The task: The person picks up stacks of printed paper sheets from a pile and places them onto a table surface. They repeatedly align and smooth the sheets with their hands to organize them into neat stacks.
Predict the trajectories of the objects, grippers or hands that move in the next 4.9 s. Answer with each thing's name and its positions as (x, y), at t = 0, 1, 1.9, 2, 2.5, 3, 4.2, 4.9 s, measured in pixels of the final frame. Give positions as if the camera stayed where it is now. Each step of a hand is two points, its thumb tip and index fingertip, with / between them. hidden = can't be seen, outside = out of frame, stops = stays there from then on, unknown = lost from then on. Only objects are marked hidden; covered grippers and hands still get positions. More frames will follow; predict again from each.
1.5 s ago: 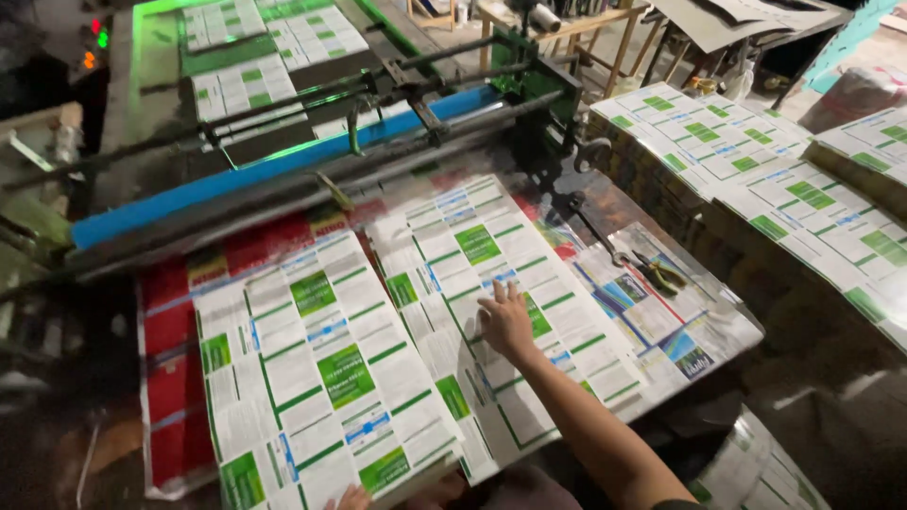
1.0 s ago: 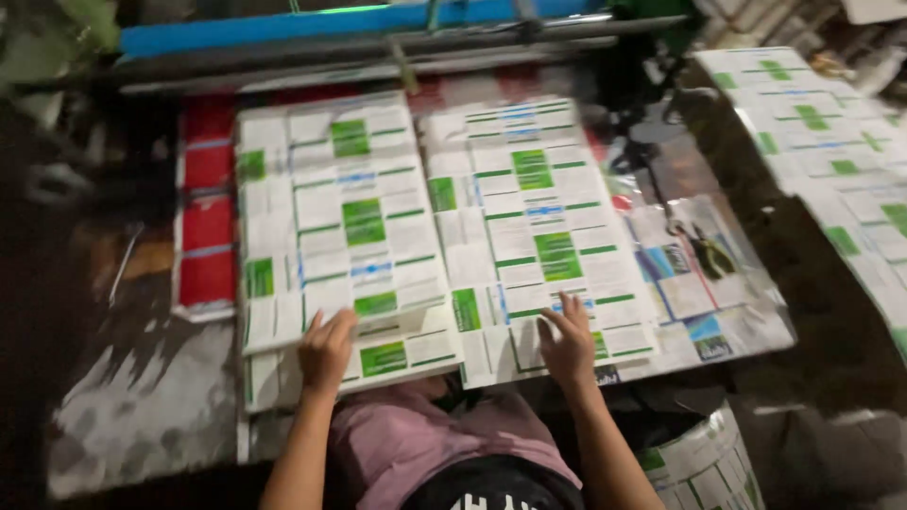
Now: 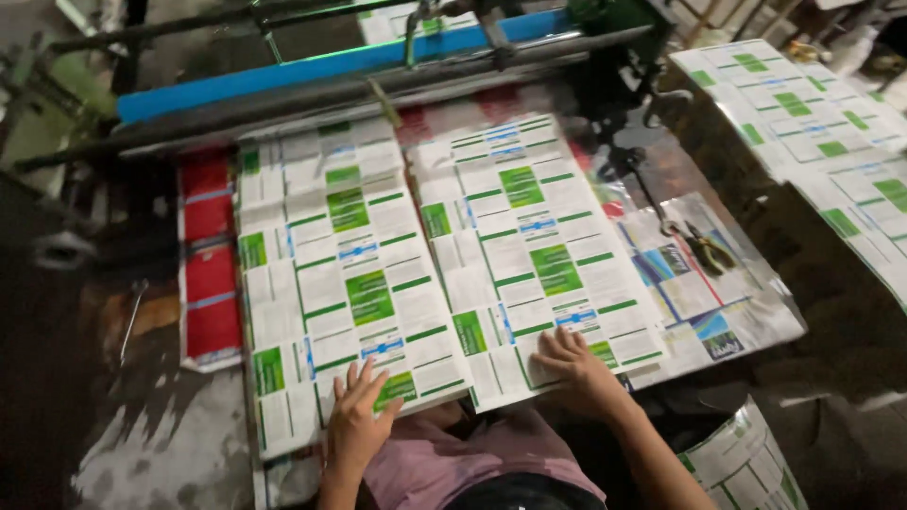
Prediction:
green and white printed sheet: (539, 272) (528, 256) (499, 178) (496, 163) (475, 139) (475, 139) (475, 139) hidden
green and white printed sheet: (351, 305) (336, 303) (350, 302) (348, 300) (335, 314) (320, 292) (302, 59) (302, 59)
green and white printed sheet: hidden hidden (513, 300) (513, 300) (513, 300) (513, 300) (539, 258) (551, 271)
left hand: (402, 400)/(391, 369) (367, 407)/(382, 405) (381, 410)/(387, 398) (381, 407)/(386, 397) (359, 396)/(364, 390) (361, 378)/(371, 367) (405, 417)/(396, 380) (387, 403)/(393, 397)
right hand: (545, 399)/(532, 358) (551, 368)/(532, 359) (514, 257)/(502, 258) (513, 254)/(495, 239) (510, 256)/(500, 237) (517, 326)/(510, 305) (548, 367)/(544, 341) (554, 372)/(543, 355)

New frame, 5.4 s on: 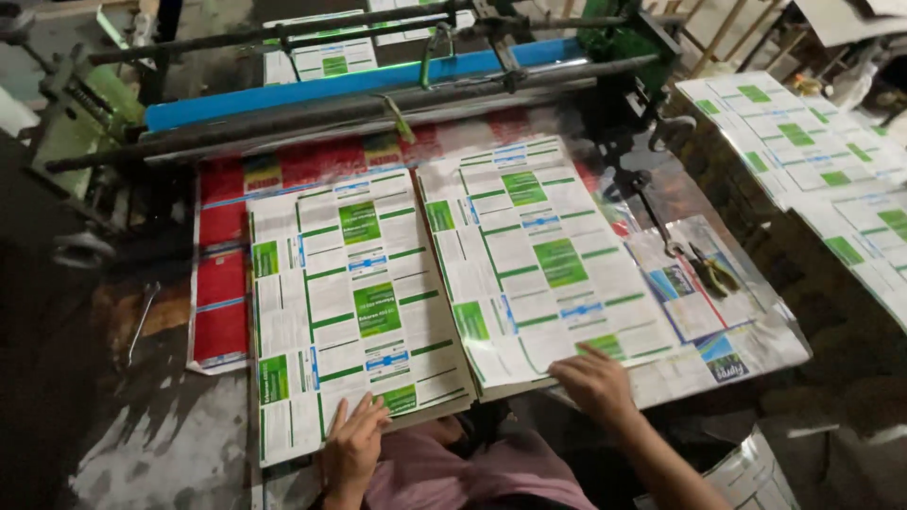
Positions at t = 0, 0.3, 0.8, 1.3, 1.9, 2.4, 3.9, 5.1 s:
green and white printed sheet: (546, 266) (532, 247) (508, 188) (443, 49) (443, 49) (443, 49) hidden hidden
green and white printed sheet: (357, 312) (356, 308) (353, 303) (339, 287) (353, 242) (344, 198) hidden hidden
green and white printed sheet: hidden hidden (541, 290) (541, 290) (541, 290) (555, 267) (529, 241) (498, 147)
green and white printed sheet: hidden hidden hidden hidden (368, 356) (368, 356) (368, 356) (365, 286)
left hand: (380, 417)/(389, 416) (376, 416)/(387, 413) (382, 411)/(384, 402) (350, 362)/(360, 363) (361, 333)/(373, 323) (363, 289)/(368, 269) (388, 415)/(389, 381) (363, 378)/(378, 378)
right hand: (562, 370)/(552, 367) (546, 346)/(532, 347) (517, 269)/(507, 272) (511, 261)/(509, 238) (541, 362)/(537, 336) (548, 379)/(539, 353) (559, 341)/(538, 339) (529, 255)/(522, 245)

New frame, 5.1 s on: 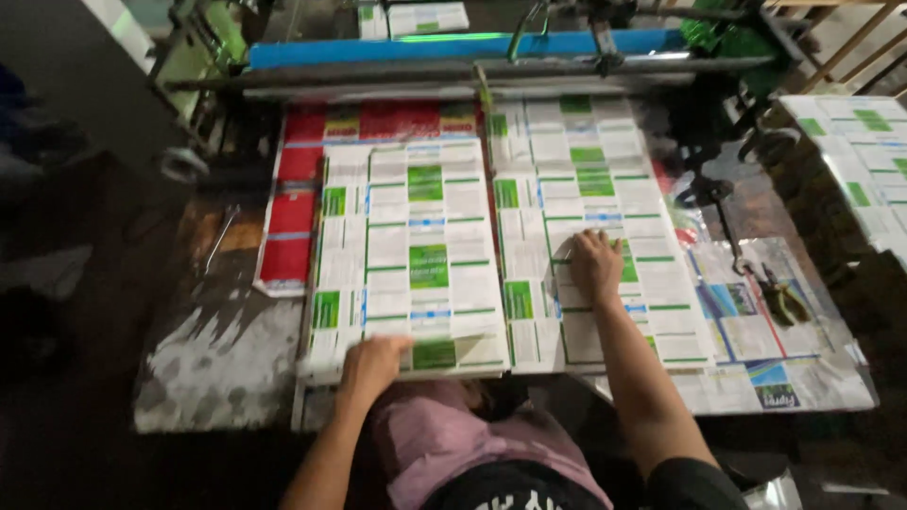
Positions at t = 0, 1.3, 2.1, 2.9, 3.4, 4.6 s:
green and white printed sheet: (408, 262) (400, 156) (409, 38) (409, 38) hidden hidden
green and white printed sheet: (598, 269) (595, 267) (602, 250) (575, 173) (560, 135) (560, 135)
green and white printed sheet: hidden (407, 302) (406, 277) (403, 271) (394, 260) (398, 225)
left hand: (395, 349)/(409, 351) (429, 306)/(428, 283) (406, 371)/(415, 371) (413, 378)/(416, 367) (392, 341)/(401, 340) (387, 310)/(397, 305)
right hand: (579, 252)/(572, 241) (582, 387)/(575, 361) (616, 359)/(591, 342) (576, 258)/(558, 251) (579, 251)/(576, 233) (579, 385)/(584, 357)

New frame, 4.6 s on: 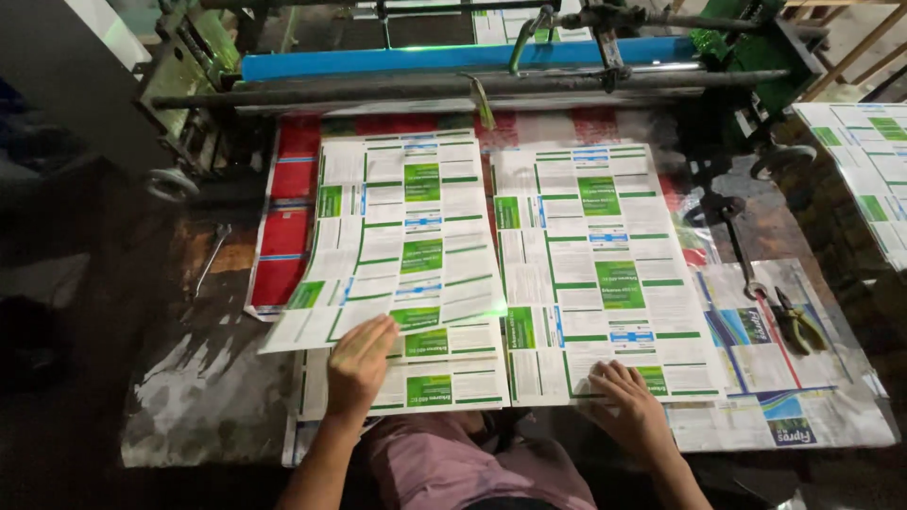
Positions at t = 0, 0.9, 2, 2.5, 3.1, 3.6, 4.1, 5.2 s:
green and white printed sheet: (397, 248) (401, 178) hidden hidden hidden hidden hidden hidden
green and white printed sheet: (602, 283) (602, 283) (590, 305) (598, 288) (577, 191) (543, 138) stops
green and white printed sheet: hidden (406, 288) (400, 274) (406, 262) (409, 240) (396, 242) (395, 207) (403, 6)
green and white printed sheet: hidden hidden hidden hidden (592, 307) (592, 307) (580, 278) (607, 329)
left hand: (387, 334)/(397, 330) (412, 299)/(422, 273) (417, 366)/(408, 341) (415, 361)/(408, 339) (409, 352)/(404, 331) (384, 334)/(395, 320) (394, 300)/(401, 287) (426, 411)/(424, 381)
right hand: (586, 407)/(590, 378) (587, 406)/(581, 383) (603, 402)/(595, 397) (612, 378)/(590, 368) (579, 283)/(557, 272) (573, 273)/(567, 249) (577, 275)/(574, 252) (572, 464)/(573, 384)

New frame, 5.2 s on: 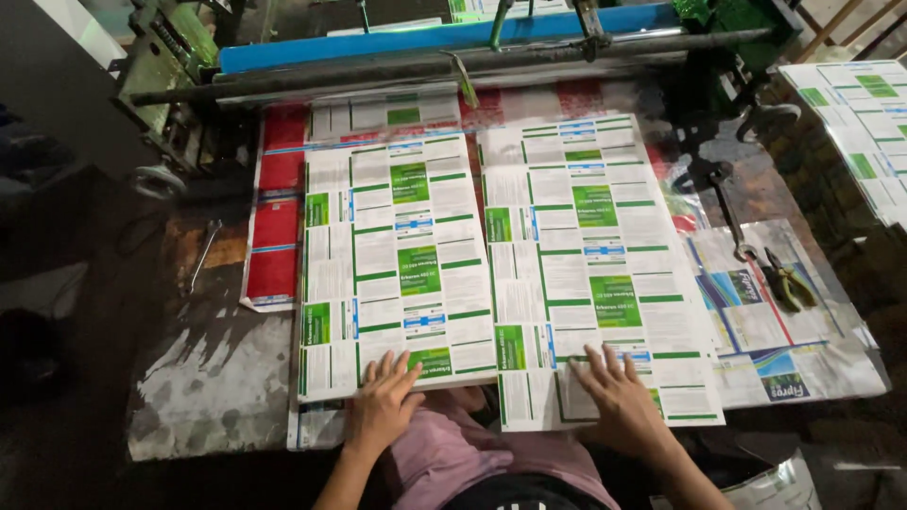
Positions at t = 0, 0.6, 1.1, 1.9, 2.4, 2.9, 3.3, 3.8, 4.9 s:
green and white printed sheet: (595, 297) (784, 361) (573, 249) (494, 106) (494, 106) hidden hidden hidden hidden
green and white printed sheet: (400, 272) (421, 294) (378, 286) (312, 280) (319, 282) (305, 315) (303, 290) (368, 193) hidden
left hand: (425, 393)/(422, 364) (411, 376)/(414, 355) (396, 355)/(404, 352) (412, 358)/(415, 353) (410, 353)/(409, 345) (397, 350)/(404, 339) (369, 297)/(376, 286) (375, 240)/(393, 227) (416, 390)/(424, 366)
right hand: (573, 436)/(570, 359) (648, 337)/(636, 328) (607, 334)/(580, 308) (873, 38)/outside outside (797, 172)/(783, 137) (696, 266)/(685, 237) (577, 383)/(575, 341) (648, 343)/(634, 342)

